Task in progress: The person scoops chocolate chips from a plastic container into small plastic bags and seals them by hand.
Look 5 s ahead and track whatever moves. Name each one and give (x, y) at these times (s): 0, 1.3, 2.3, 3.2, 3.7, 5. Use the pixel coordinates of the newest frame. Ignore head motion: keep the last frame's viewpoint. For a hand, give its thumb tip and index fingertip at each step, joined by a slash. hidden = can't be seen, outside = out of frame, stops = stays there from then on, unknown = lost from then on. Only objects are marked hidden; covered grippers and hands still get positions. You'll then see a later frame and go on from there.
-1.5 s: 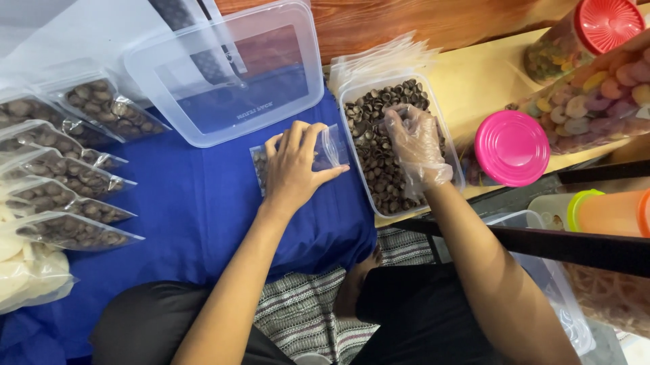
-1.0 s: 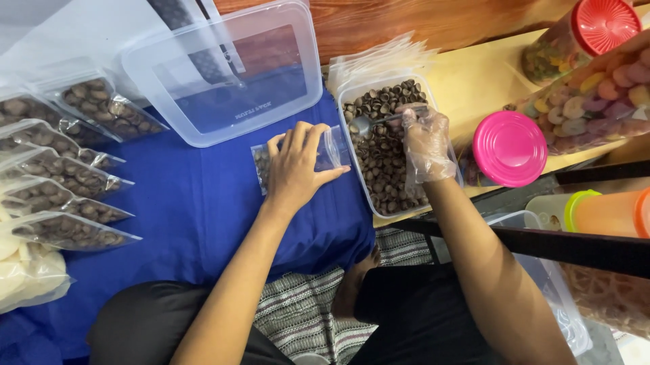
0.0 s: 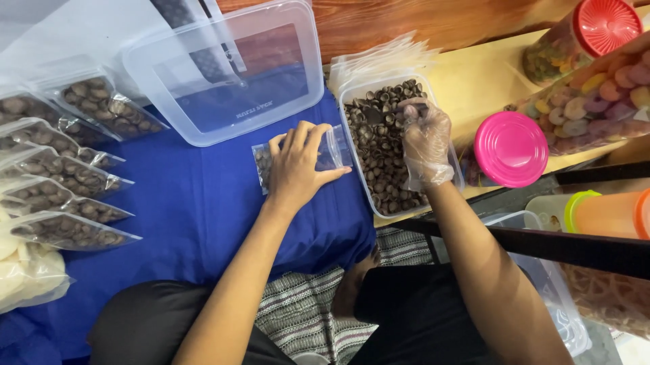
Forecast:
metal spoon: (394, 114) (403, 119) (392, 122) (400, 122) (366, 129) (408, 116)
left hand: (344, 172)/(328, 130) (346, 172)/(327, 127) (344, 171)/(327, 126) (345, 165)/(324, 122) (348, 163)/(322, 118) (343, 168)/(328, 125)
right hand: (408, 105)/(398, 104) (426, 108)/(417, 111) (411, 115)/(403, 114) (430, 112)/(424, 111) (380, 128)/(374, 123) (431, 111)/(424, 107)

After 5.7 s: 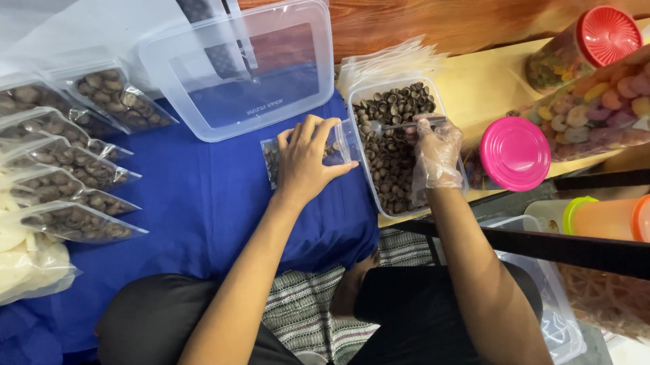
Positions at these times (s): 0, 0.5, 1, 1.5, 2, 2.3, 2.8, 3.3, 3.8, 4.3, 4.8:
metal spoon: (404, 126) (408, 126) (414, 122) (392, 126) (420, 115) (410, 120) (399, 130) (411, 127) (401, 128) (392, 130) (391, 133)
right hand: (421, 119)/(414, 119) (433, 122)/(428, 120) (442, 117)/(440, 115) (414, 119)/(408, 115) (446, 105)/(440, 102) (428, 109)/(421, 108) (418, 119)/(412, 119) (428, 118)/(429, 121) (423, 115)/(418, 114) (417, 119)/(417, 118) (410, 123)/(408, 121)

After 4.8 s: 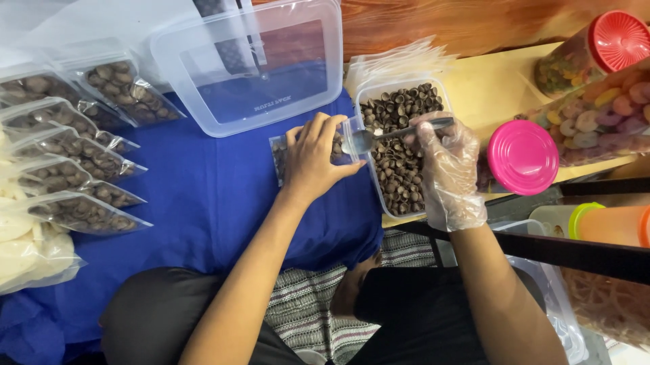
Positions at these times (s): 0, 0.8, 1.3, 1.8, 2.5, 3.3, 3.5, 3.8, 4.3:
metal spoon: (398, 133) (397, 125) (419, 114) (404, 125) (404, 125) (408, 127) (395, 129) (404, 125) (410, 125)
right hand: (418, 123)/(416, 122) (412, 115)/(405, 114) (440, 106)/(432, 104) (421, 117)/(415, 116) (426, 116)/(420, 113) (439, 116)/(433, 115) (415, 120)/(411, 120) (426, 114)/(423, 113) (438, 113)/(435, 113)

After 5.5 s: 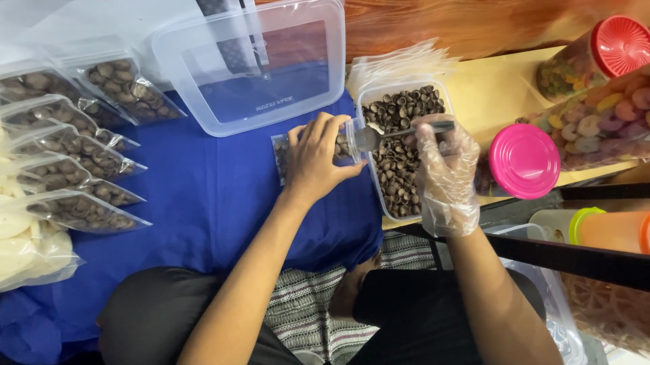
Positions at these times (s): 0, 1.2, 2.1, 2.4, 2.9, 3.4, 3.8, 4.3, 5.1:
metal spoon: (400, 133) (406, 120) (401, 127) (412, 124) (419, 123) (402, 129) (403, 128) (419, 118) (414, 149)
right hand: (419, 120)/(413, 121) (422, 114)/(415, 114) (419, 118)/(413, 117) (434, 114)/(428, 112) (451, 110)/(446, 110) (426, 120)/(423, 120) (425, 118)/(421, 122) (439, 119)/(436, 112) (435, 148)/(422, 145)

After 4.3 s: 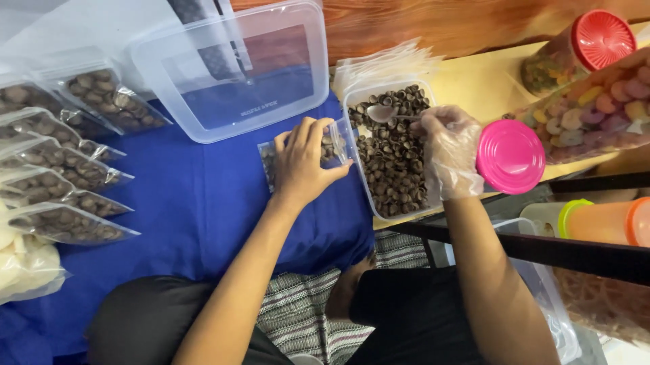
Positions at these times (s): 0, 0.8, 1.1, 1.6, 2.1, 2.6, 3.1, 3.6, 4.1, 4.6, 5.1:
metal spoon: (404, 117) (402, 147) (441, 110) (429, 118) (412, 130) (394, 147) hidden hidden hidden hidden hidden
small zip bag of chocolate chips: (303, 155) (304, 158) (304, 157) (304, 156) (303, 155) (303, 155) (320, 158) (301, 137) (239, 154) (245, 164) (246, 181)
left hand: (347, 167)/(332, 125) (347, 168)/(332, 127) (348, 168)/(332, 127) (348, 167)/(331, 127) (347, 165)/(331, 125) (348, 165)/(331, 124) (353, 178)/(348, 128) (293, 137)/(293, 119) (206, 122)/(207, 126) (209, 145)/(204, 153) (213, 157)/(209, 166)
right hand: (424, 117)/(421, 110) (422, 146)/(409, 143) (451, 120)/(448, 119) (437, 120)/(437, 124) (413, 131)/(415, 133) (407, 157)/(406, 154) (349, 134)/(354, 125) (333, 132)/(340, 136) (266, 149)/(277, 135) (290, 144)/(285, 146) (281, 151)/(275, 156)

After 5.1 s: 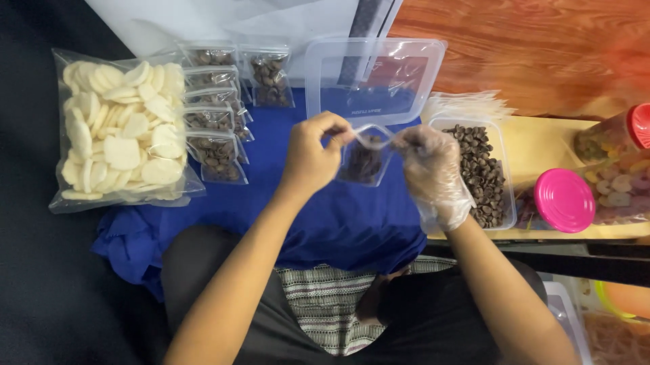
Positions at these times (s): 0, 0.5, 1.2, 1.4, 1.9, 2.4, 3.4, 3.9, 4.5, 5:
small zip bag of chocolate chips: (366, 157) (369, 166) (368, 161) (369, 167) (375, 173) (376, 172) (370, 174) stops
left hand: (355, 131)/(351, 136) (366, 143)/(362, 145) (387, 178)/(381, 155) (388, 183)/(381, 165) (391, 198)/(392, 177) (391, 192)/(393, 172) (394, 189)/(381, 187) (393, 188)/(382, 186) (400, 156)/(387, 188) (382, 141)/(389, 181)
right hand: (393, 143)/(391, 145) (385, 148)/(385, 150) (390, 142)/(391, 144) (412, 152)/(403, 122) (410, 171)/(389, 169) (413, 169)/(392, 167) (401, 170)/(383, 164) (393, 173)/(380, 166) (398, 155)/(394, 153) (396, 152)/(395, 152)

